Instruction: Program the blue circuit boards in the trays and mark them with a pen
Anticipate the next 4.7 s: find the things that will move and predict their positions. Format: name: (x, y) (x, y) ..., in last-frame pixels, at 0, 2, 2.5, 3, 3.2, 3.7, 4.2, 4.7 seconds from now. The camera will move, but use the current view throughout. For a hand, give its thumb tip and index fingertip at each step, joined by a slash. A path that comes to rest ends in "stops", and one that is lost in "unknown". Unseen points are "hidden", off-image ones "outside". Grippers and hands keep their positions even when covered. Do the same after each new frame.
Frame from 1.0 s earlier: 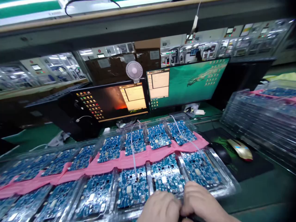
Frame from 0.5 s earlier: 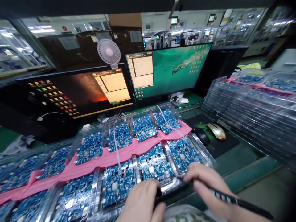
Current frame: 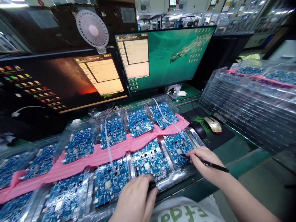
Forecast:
black marker pen: (206, 163) (168, 182) hidden hidden hidden (197, 165) stops
white programming cable: (169, 122) (169, 122) (169, 122) (166, 123) (165, 122) (168, 119) (155, 103) (154, 108)
right hand: (191, 155)/(186, 158) (166, 188)/(159, 180) (182, 159)/(180, 159) (185, 147)/(184, 145) (185, 144)/(185, 148) (186, 143)/(188, 146) (169, 111)/(170, 113) (168, 112)/(169, 114)

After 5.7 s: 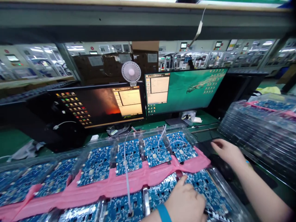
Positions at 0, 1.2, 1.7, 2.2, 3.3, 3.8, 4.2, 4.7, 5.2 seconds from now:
black marker pen: (217, 216) (214, 197) outside outside outside outside outside outside outside
left hand: (207, 220)/(197, 204) (201, 205)/(195, 191) outside outside outside outside unknown
right hand: (212, 145)/(213, 144) (216, 180)/(212, 163) outside outside outside outside outside outside outside

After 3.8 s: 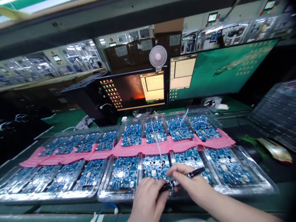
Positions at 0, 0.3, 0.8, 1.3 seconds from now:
black marker pen: (185, 177) (200, 192) (167, 178) (166, 181)
right hand: (173, 172)/(166, 175) (184, 186)/(169, 178) (169, 187)/(166, 186) (166, 190)/(166, 188)

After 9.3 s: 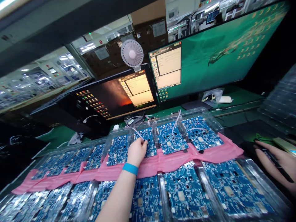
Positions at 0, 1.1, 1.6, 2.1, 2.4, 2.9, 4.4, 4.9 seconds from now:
black marker pen: (277, 164) (262, 163) (251, 175) (233, 196) (226, 199) (247, 153) (219, 167) (220, 183)
black pen cap: hidden hidden hidden (196, 172) (193, 184) (188, 178) (183, 165) (192, 182)
left hand: (146, 141)/(144, 146) (177, 163)/(170, 160) (209, 215)/(193, 191) (198, 198)/(196, 170) (199, 193)/(190, 187) (198, 187)/(187, 182) (185, 168)/(187, 164) (190, 190)/(198, 182)
right hand: (257, 153)/(255, 143) (247, 153)/(246, 144) unknown

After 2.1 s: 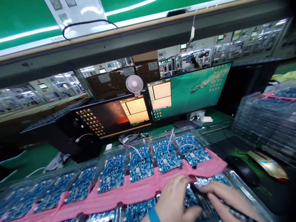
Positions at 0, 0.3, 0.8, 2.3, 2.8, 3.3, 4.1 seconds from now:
black marker pen: (227, 206) (222, 212) (230, 164) (211, 178) (215, 195) (190, 168) (187, 170)
black pen cap: (194, 188) (193, 203) (187, 196) (181, 181) (192, 199) (181, 179) hidden
white programming cable: (174, 149) (174, 149) (174, 149) (174, 149) (174, 149) (174, 149) (178, 136)
left hand: (199, 217)/(194, 186) (200, 212)/(190, 207) (197, 204)/(187, 201) (183, 184)/(185, 180) (190, 208)/(197, 198) (182, 185)/(186, 177) (179, 184)/(183, 183)
right hand: (204, 200)/(200, 194) (197, 199)/(194, 207) (211, 158)/(208, 159) (204, 169)/(200, 176) (199, 187)/(186, 185) (205, 171)/(199, 163) (198, 143)/(200, 148)

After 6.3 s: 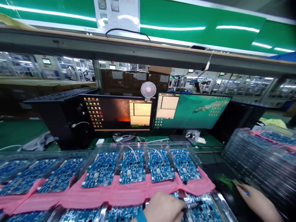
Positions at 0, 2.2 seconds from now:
black marker pen: (191, 205) (205, 218)
left hand: (180, 217)/(181, 211) (186, 221)/(175, 209)

